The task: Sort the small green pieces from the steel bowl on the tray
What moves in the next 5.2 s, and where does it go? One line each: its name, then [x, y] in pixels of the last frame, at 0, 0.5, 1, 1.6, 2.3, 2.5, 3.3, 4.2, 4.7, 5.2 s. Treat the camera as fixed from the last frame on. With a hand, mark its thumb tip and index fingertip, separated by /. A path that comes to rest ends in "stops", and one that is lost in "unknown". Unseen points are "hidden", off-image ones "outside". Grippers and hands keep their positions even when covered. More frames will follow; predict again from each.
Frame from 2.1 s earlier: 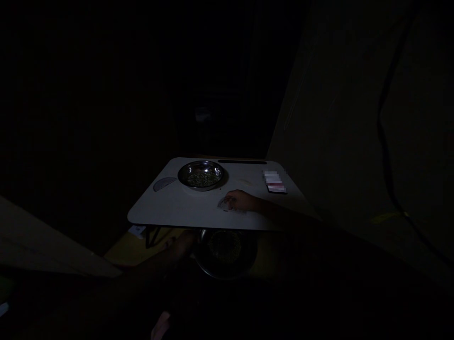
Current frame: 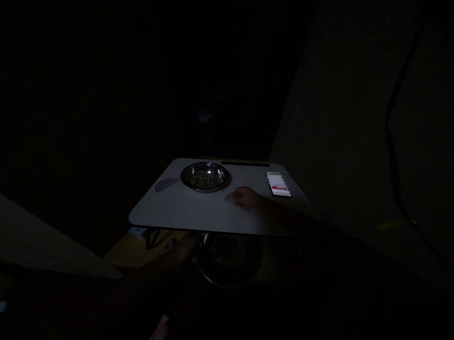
clear plastic protractor: [231, 198] [228, 194] [231, 193] [232, 192] [234, 188] [234, 188] [245, 185] [244, 182] [238, 188] [230, 189]
right hand: [234, 199]/[233, 200] [231, 193]/[231, 197] [233, 192]/[233, 196] [233, 191]/[234, 194] [233, 188]/[234, 191] [235, 187]/[236, 190] [245, 186]/[246, 188] [247, 185]/[248, 183] [240, 187]/[239, 188] [232, 189]/[230, 188]

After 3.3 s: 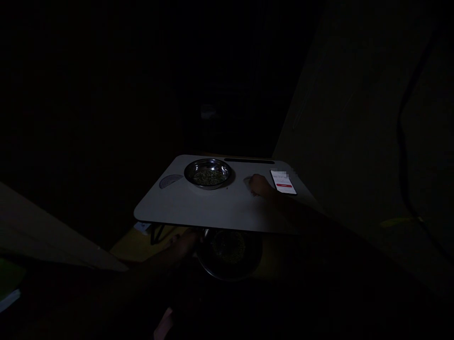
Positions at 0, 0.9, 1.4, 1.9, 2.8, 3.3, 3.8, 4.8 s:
clear plastic protractor: [248, 182] [248, 179] [241, 185] [233, 186] [232, 191] [229, 198] [227, 198] [227, 209]
right hand: [248, 183]/[249, 185] [251, 182]/[251, 180] [243, 184]/[243, 185] [236, 186]/[233, 185] [235, 191]/[234, 192] [233, 196]/[232, 198] [232, 198]/[230, 199] [232, 208]/[230, 210]

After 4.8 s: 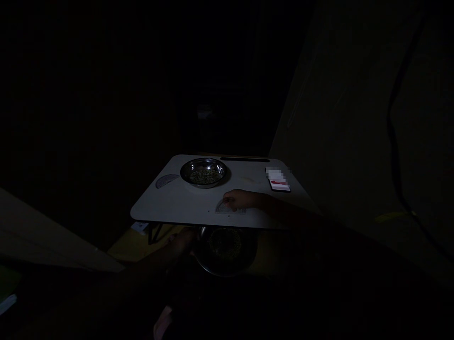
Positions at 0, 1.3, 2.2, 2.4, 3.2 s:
clear plastic protractor: [223, 207] [226, 205] [210, 215] [210, 215] [228, 193]
right hand: [228, 206]/[226, 208] [231, 205]/[231, 207] [213, 212]/[214, 214] [213, 214]/[213, 216] [230, 191]/[231, 193]

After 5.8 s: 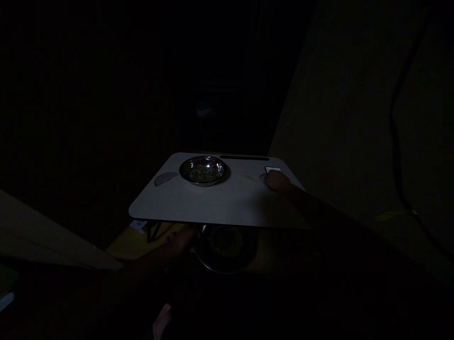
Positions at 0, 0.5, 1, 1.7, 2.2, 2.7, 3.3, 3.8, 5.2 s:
clear plastic protractor: [264, 177] [257, 175] [254, 176] [250, 189] stops
large steel bowl: [225, 247] [225, 249] [224, 249] [224, 248] [223, 249] [219, 249] [216, 251] [214, 249] hidden
left hand: [199, 235]/[202, 233] [199, 236]/[202, 237] [197, 237]/[201, 237] [198, 236]/[202, 236] [197, 237]/[201, 236] [192, 237]/[195, 237] [187, 240]/[189, 239] [185, 239]/[187, 238] unknown
right hand: [266, 179]/[268, 179] [259, 178]/[260, 180] [258, 176]/[259, 178] [252, 190]/[251, 186] [251, 187]/[251, 186] [234, 158]/[229, 158] [204, 177]/[207, 170] [203, 180]/[207, 178] [204, 170]/[207, 172]

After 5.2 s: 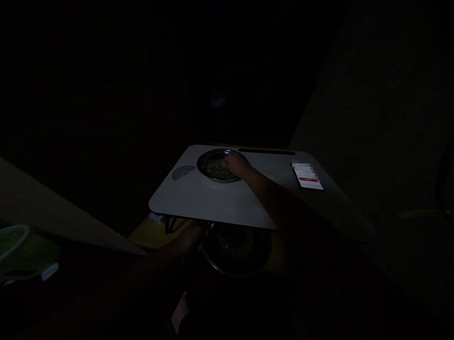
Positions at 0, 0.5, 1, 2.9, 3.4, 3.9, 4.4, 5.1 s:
large steel bowl: hidden [239, 249] [247, 254] hidden [247, 253] stops
right hand: [222, 164]/[225, 165] [241, 159]/[243, 162] [246, 182]/[248, 183] stops

